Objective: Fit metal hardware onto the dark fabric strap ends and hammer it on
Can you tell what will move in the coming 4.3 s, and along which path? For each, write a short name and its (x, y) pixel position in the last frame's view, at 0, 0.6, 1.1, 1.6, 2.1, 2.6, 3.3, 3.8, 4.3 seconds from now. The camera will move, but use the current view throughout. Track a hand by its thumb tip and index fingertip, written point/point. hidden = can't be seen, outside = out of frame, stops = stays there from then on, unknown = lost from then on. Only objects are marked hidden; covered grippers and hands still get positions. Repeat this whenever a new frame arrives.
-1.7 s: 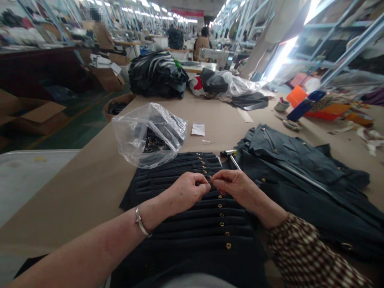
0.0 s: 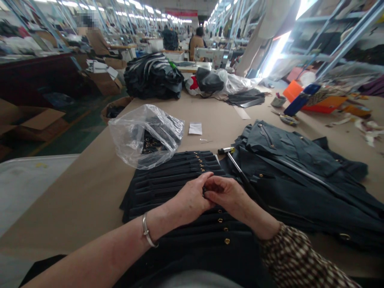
left hand: (213, 203)/(215, 175) (215, 206)/(221, 189) (223, 181)/(217, 197) (212, 199)/(212, 205) (210, 199)/(207, 206) (210, 187)/(212, 192) (215, 194)/(213, 203) (217, 206)/(214, 213) (219, 207)/(213, 214)
right hand: (206, 194)/(203, 192) (203, 196)/(201, 194) (221, 190)/(214, 190) (224, 199)/(219, 201) (223, 200)/(221, 205) (217, 196)/(214, 197) (219, 198)/(216, 202) (226, 207)/(220, 210) (228, 209)/(224, 215)

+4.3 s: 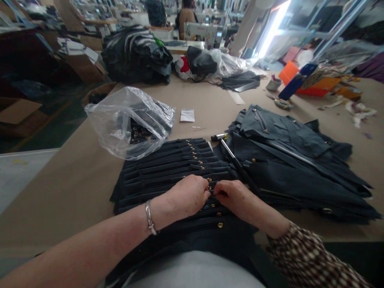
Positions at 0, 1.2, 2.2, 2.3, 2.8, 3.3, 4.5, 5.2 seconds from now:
left hand: (211, 192)/(206, 199) (197, 190)/(195, 198) (216, 197)/(211, 208) (217, 200)/(211, 210) (208, 201)/(205, 207) (208, 203)/(204, 209) (198, 166)/(207, 186) (202, 169)/(210, 181)
right hand: (221, 194)/(216, 199) (206, 199)/(207, 203) (219, 203)/(220, 206) (219, 204)/(221, 209) (218, 204)/(215, 206) (222, 203)/(217, 209) (186, 202)/(189, 195) (196, 195)/(199, 194)

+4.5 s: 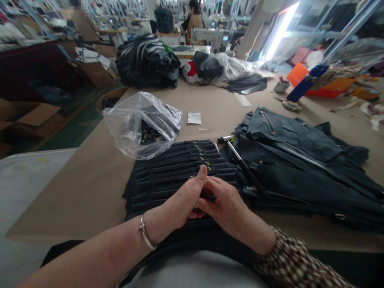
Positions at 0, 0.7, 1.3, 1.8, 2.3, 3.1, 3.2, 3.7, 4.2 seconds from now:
left hand: (207, 166)/(214, 186) (210, 169)/(217, 182) (229, 194)/(222, 207) (221, 212)/(218, 221) (222, 212)/(218, 223) (224, 188)/(222, 203) (217, 176)/(223, 195) (228, 187)/(225, 188) (227, 229)/(224, 241)
right hand: (195, 200)/(197, 194) (205, 194)/(207, 193) (230, 199)/(223, 199) (235, 212)/(228, 214) (237, 215)/(229, 220) (223, 205)/(220, 208) (212, 208)/(210, 207) (224, 192)/(222, 197) (236, 229)/(234, 237)

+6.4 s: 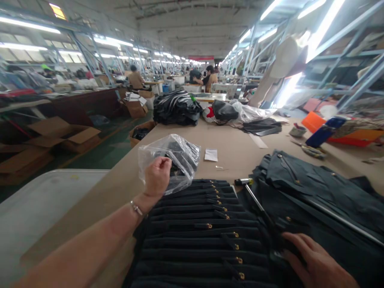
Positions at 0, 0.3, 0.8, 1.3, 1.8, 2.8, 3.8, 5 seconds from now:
mallet with yellow and black head: (258, 203) (260, 204) (242, 182) (232, 198) (234, 196) (247, 221) (264, 241) (263, 256)
left hand: (175, 164)/(175, 166) (222, 195)/(214, 179) (217, 200)/(212, 185) (213, 201)/(211, 188) (213, 202)/(210, 188) (213, 202)/(210, 188) (229, 239)/(225, 215) (220, 255)/(215, 220)
right hand: (285, 249)/(279, 235) (281, 234)/(270, 212) (256, 213)/(251, 199) (250, 221)/(242, 208) (250, 223)/(243, 207) (267, 254)/(257, 234) outside/(277, 264) outside/(278, 285)

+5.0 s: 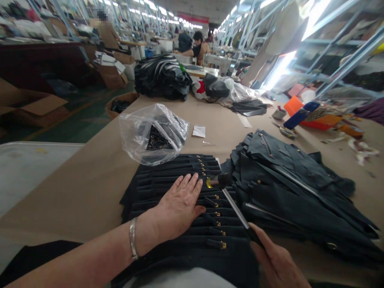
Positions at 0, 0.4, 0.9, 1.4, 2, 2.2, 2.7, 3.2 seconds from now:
mallet with yellow and black head: (236, 208) (222, 210) (223, 206) (246, 220) (233, 200) (247, 203) (236, 214) (245, 220)
left hand: (203, 208)/(200, 184) (193, 222)/(190, 195) (193, 219)/(189, 193) (225, 245)/(219, 207) (215, 218)/(209, 193) stops
right hand: (253, 243)/(245, 224) (241, 244)/(233, 225) (239, 235)/(233, 219) (262, 260)/(255, 241) (249, 228)/(243, 216) (257, 236)/(250, 217) (255, 243)/(249, 228) (263, 259)/(255, 243)

